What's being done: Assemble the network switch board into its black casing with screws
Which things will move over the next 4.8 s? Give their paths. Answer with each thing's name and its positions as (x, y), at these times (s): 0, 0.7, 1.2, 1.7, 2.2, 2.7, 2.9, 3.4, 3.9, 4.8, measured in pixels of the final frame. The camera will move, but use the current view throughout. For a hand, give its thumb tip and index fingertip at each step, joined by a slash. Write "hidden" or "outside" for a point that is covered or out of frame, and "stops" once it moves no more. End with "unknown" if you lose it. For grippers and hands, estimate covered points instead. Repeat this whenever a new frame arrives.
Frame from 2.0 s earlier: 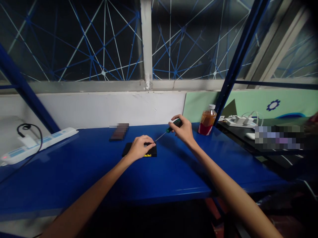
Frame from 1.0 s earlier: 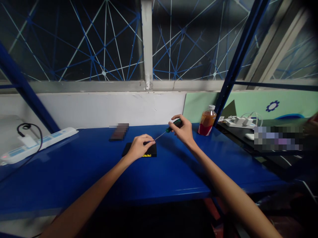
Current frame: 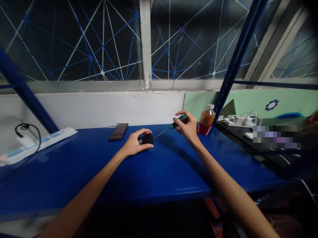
left hand: (152, 145)/(152, 134) (151, 140)/(148, 133) (150, 139)/(143, 139) (150, 140)/(143, 139) (150, 140)/(143, 139) (151, 139)/(143, 139) (150, 139)/(143, 139) (150, 139)/(143, 140) (151, 139)/(144, 142) (151, 139)/(150, 132)

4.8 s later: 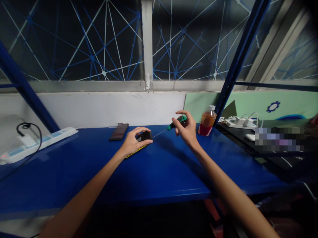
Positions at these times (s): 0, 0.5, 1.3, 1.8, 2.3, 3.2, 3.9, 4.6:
right hand: (174, 119)/(176, 115) (173, 119)/(175, 117) (173, 119)/(176, 115) (172, 120)/(175, 117) (173, 121)/(176, 116) (171, 123)/(174, 116) (171, 123)/(173, 118) (175, 118)/(178, 121)

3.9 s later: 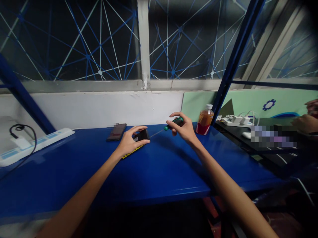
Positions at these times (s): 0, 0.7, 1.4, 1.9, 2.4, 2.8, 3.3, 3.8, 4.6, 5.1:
green and black screwdriver: (167, 128) (170, 125) (171, 132) (171, 141) (170, 141) (171, 141) (170, 143) (170, 139) stops
left hand: (149, 140)/(147, 129) (150, 145)/(151, 131) (153, 152)/(154, 137) (156, 154)/(157, 137) (155, 155)/(156, 136) (155, 154)/(156, 136) (155, 155)/(156, 135) (155, 154)/(156, 136) (153, 150)/(155, 133) (153, 149)/(153, 134)
right hand: (168, 122)/(171, 117) (172, 118)/(176, 120) (171, 128)/(173, 132) (172, 142)/(175, 145) (170, 140)/(174, 145) (168, 145)/(172, 142) (169, 145)/(173, 144) (168, 140)/(171, 142) (167, 139)/(172, 139) (168, 138)/(170, 139)

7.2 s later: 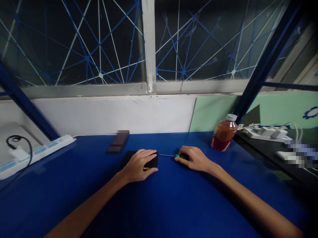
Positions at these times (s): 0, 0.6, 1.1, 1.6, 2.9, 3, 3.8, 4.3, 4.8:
green and black screwdriver: (178, 157) (179, 156) (180, 157) (180, 158) (190, 148) (190, 148) (182, 165) stops
right hand: (176, 158)/(180, 158) (177, 157)/(181, 158) (177, 159)/(180, 157) (177, 162)/(180, 157) (186, 152)/(192, 151) (187, 152)/(193, 151) (179, 168)/(187, 170) (177, 170)/(186, 171) (179, 170)/(183, 167)

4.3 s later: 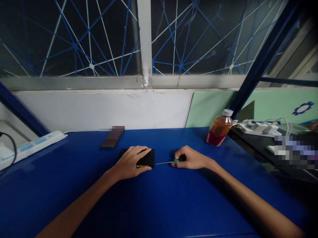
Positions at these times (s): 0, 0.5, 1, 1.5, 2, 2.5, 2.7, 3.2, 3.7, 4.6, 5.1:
right hand: (172, 165)/(181, 166) (174, 165)/(178, 162) (172, 160)/(176, 158) (171, 159)/(177, 158) (172, 163)/(177, 159) (174, 161)/(177, 157) (173, 162)/(177, 157) (173, 163)/(177, 157) (172, 161)/(177, 160) (172, 163)/(176, 158) (172, 158)/(179, 160)

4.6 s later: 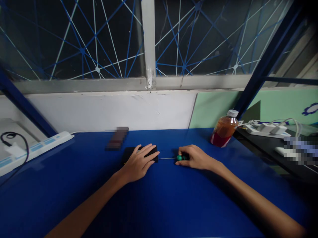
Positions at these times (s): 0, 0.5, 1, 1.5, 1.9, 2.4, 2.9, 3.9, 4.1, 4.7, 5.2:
green and black screwdriver: (179, 158) (180, 157) (179, 158) (178, 158) (178, 158) (179, 157) (179, 156) (185, 148) (186, 147) (185, 149) (185, 149)
left hand: (152, 160)/(161, 153) (151, 160)/(161, 154) (151, 160)/(161, 155) (151, 160)/(160, 154) (151, 161)/(160, 152) (152, 161)/(160, 153) (157, 168)/(163, 161) (160, 168)/(166, 152) (157, 165)/(161, 150) (146, 156)/(147, 148) (149, 157)/(153, 147)
right hand: (177, 164)/(181, 158) (176, 159)/(183, 161) (176, 164)/(179, 158) (175, 162)/(182, 159) (175, 164)/(179, 158) (176, 158)/(183, 160) (176, 156)/(184, 159) (182, 148)/(190, 154) stops

